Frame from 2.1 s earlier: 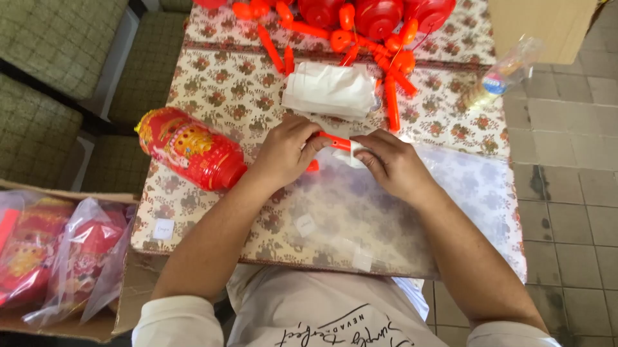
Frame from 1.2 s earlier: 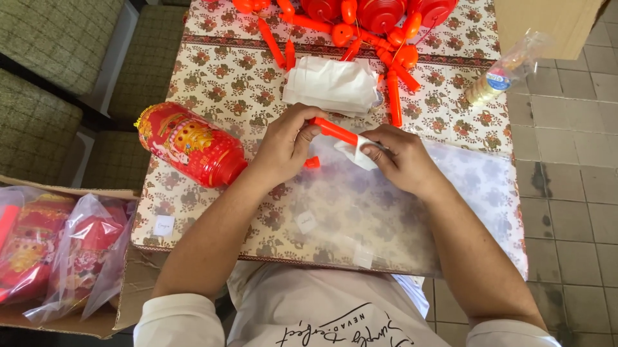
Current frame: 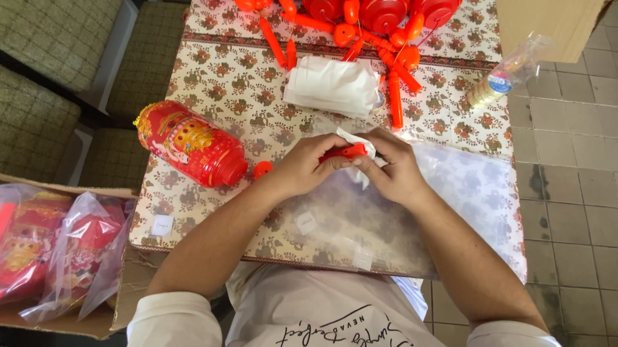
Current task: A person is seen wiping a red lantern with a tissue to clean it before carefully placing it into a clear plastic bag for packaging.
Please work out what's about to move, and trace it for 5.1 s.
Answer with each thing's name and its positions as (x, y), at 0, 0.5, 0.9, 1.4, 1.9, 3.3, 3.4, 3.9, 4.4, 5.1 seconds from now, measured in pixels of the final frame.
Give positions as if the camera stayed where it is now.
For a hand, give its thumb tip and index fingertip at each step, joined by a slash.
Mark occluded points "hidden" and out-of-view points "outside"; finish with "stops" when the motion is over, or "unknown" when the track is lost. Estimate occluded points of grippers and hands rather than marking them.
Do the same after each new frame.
orange-red tube lantern handle: (345, 151) (339, 151) (328, 143) (331, 144) (331, 144) (350, 147) (346, 145) (331, 166) (332, 156) (332, 140)
white wiping tissue: (359, 154) (360, 157) (356, 149) (349, 150) (350, 158) (343, 134) (347, 134) (342, 164) (349, 160) (347, 175)
left hand: (354, 162)/(349, 150) (349, 157)/(341, 143) (341, 147)/(335, 135) (341, 156)/(328, 138) (343, 154)/(332, 136) (334, 178)/(335, 160) (330, 172)/(338, 141) (330, 172)/(335, 164) (337, 169)/(335, 155) (320, 125)/(326, 113)
right hand: (350, 153)/(350, 139) (347, 166)/(346, 141) (361, 146)/(354, 137) (359, 150)/(348, 142) (352, 157)/(346, 145) (356, 146)/(364, 125) (360, 142)/(365, 123) (339, 163)/(328, 147) (338, 164)/(334, 145) (353, 159)/(342, 148)

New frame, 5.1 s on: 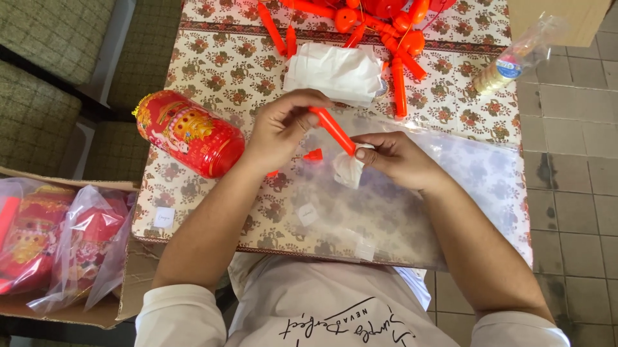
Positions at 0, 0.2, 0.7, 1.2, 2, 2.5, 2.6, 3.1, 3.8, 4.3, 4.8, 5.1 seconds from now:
orange-red tube lantern handle: (333, 130) (332, 131) (341, 138) (342, 138) (342, 144) (353, 137) (358, 138) (355, 148) (359, 137) (354, 118) (344, 105) (341, 106)
white wiping tissue: (350, 167) (346, 156) (363, 136) (362, 118) (384, 112) (363, 116) stops
small orange-red handle tip cap: (313, 155) (313, 155) (313, 155) (313, 155) (313, 155) (314, 154) (315, 154) (324, 150) (329, 136) (332, 113) (330, 96) (326, 100)
left hand: (320, 115)/(327, 102) (321, 118)/(325, 102) (346, 138)/(329, 104) (350, 152)/(345, 118) (340, 138)/(332, 115) (345, 156)/(331, 111) (325, 170)/(321, 139) (328, 163)/(328, 156) (337, 146)/(340, 125) (342, 124)/(342, 111) (342, 107)/(340, 91) (338, 117)/(333, 101)
right hand: (355, 150)/(344, 138) (357, 143)/(348, 128) (350, 143)/(349, 119) (365, 130)/(366, 104) (389, 116)/(388, 91) (348, 145)/(344, 127) (354, 145)/(352, 128) (354, 155)/(346, 141) (356, 142)/(356, 128) (354, 123)/(358, 111) (344, 114)/(341, 92) (349, 109)/(346, 97)

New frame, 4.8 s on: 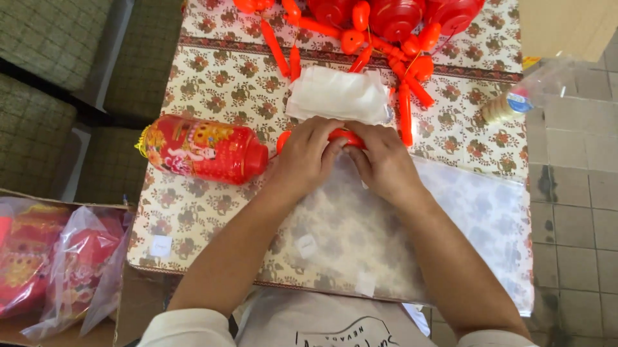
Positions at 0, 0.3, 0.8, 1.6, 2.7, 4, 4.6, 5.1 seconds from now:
orange-red tube lantern handle: (348, 138) (339, 110) (347, 117) (359, 99) (363, 138) (358, 148) (343, 177) (344, 208)
small orange-red handle tip cap: (334, 135) (329, 138) (335, 142) (328, 118) (325, 142) (321, 145) (318, 149) (316, 154)
left hand: (345, 141)/(344, 124) (340, 148)/(335, 131) (341, 149)/(333, 144) (337, 123)/(337, 114) (331, 148)/(339, 132) (329, 154)/(330, 143) (322, 162)/(323, 152) (321, 167)/(321, 158)
right hand: (346, 144)/(345, 123) (352, 140)/(350, 129) (349, 148)/(351, 134) (342, 126)/(339, 109) (344, 151)/(341, 137) (346, 150)/(344, 143) (347, 150)/(342, 142) (345, 160)/(343, 148)

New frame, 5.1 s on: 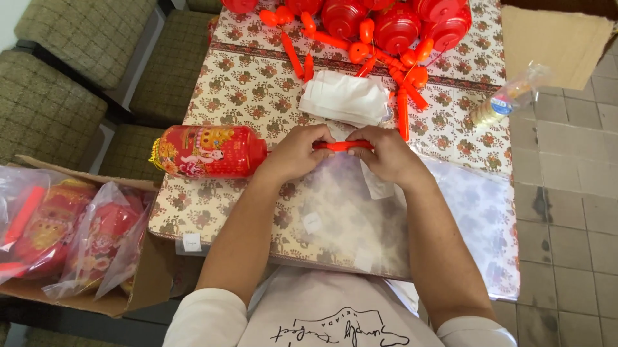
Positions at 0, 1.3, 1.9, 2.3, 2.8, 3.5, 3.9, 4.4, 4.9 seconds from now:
red decorated plastic lantern: (210, 151) (210, 151) (225, 119) (215, 130) (226, 128) (255, 111) (270, 95) (266, 106) (267, 104)
orange-red tube lantern handle: (351, 146) (386, 110) (397, 101) (394, 106) (393, 124) stops
white wiping tissue: (378, 181) (378, 181) (378, 181) (378, 181) (378, 181) (345, 120) (341, 141) (336, 135) (332, 129)
small orange-red handle tip cap: (325, 146) (345, 115) (356, 106) (356, 114) (358, 135) hidden hidden hidden hidden
left hand: (330, 155)/(330, 147) (325, 141)/(330, 111) (318, 127)/(337, 97) (298, 144)/(306, 126) (310, 127)/(320, 116) (328, 130)/(335, 105) (308, 123)/(329, 115) (296, 125)/(325, 103) (292, 123)/(326, 98)
right hand: (351, 151)/(349, 141) (375, 128)/(374, 115) (383, 122)/(381, 111) (384, 125)/(384, 113) (382, 149)/(399, 158) (350, 133)/(355, 110) (337, 144)/(329, 125) (328, 150)/(322, 124) (327, 151)/(319, 132)

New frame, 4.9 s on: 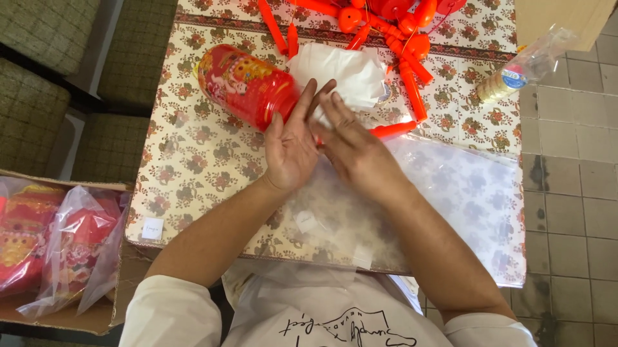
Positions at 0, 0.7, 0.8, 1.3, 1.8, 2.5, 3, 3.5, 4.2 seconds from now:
white wiping tissue: (323, 118) (326, 143) (315, 152) (323, 138) (331, 125) (334, 128) (344, 128) (320, 136) (328, 123)
left hand: (274, 114)/(314, 79) (280, 113)/(317, 80) (278, 116)/(317, 83) (288, 122)/(329, 87) (286, 124)/(326, 86) (285, 123)/(321, 80) (296, 131)/(341, 93) (282, 120)/(320, 81) (275, 119)/(313, 82)
right hand: (319, 145)/(308, 123) (345, 141)/(330, 138) (328, 143)/(311, 144) (331, 141)/(320, 134) (340, 130)/(334, 121) (326, 136)/(328, 111) (339, 133)/(329, 136) (322, 143)/(310, 117) (331, 133)/(324, 101)

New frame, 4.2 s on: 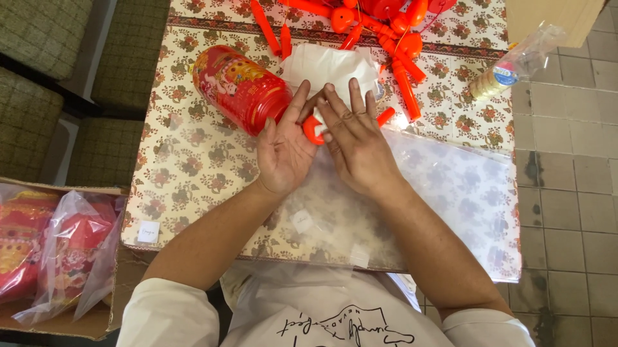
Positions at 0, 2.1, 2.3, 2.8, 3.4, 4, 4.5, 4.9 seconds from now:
red decorated plastic lantern: (242, 90) (270, 158) (326, 183) (321, 176) (323, 171) (335, 161) (344, 148) (338, 155)
white wiping tissue: (321, 122) (395, 133) (416, 116) (397, 108) (350, 145) (351, 124) (374, 105) (360, 112)
left hand: (268, 119)/(306, 82) (344, 142)/(356, 128) (321, 137)/(335, 138) (301, 144)/(339, 143) (325, 185)/(342, 105) (355, 170)/(366, 94) (361, 152)/(388, 86) (358, 155)/(366, 86)
right hand: (325, 132)/(317, 100) (395, 135)/(389, 110) (416, 120)/(409, 97) (391, 105)/(387, 90) (361, 147)/(333, 121) (363, 137)/(344, 110) (390, 118)/(375, 91) (377, 122)/(365, 98)

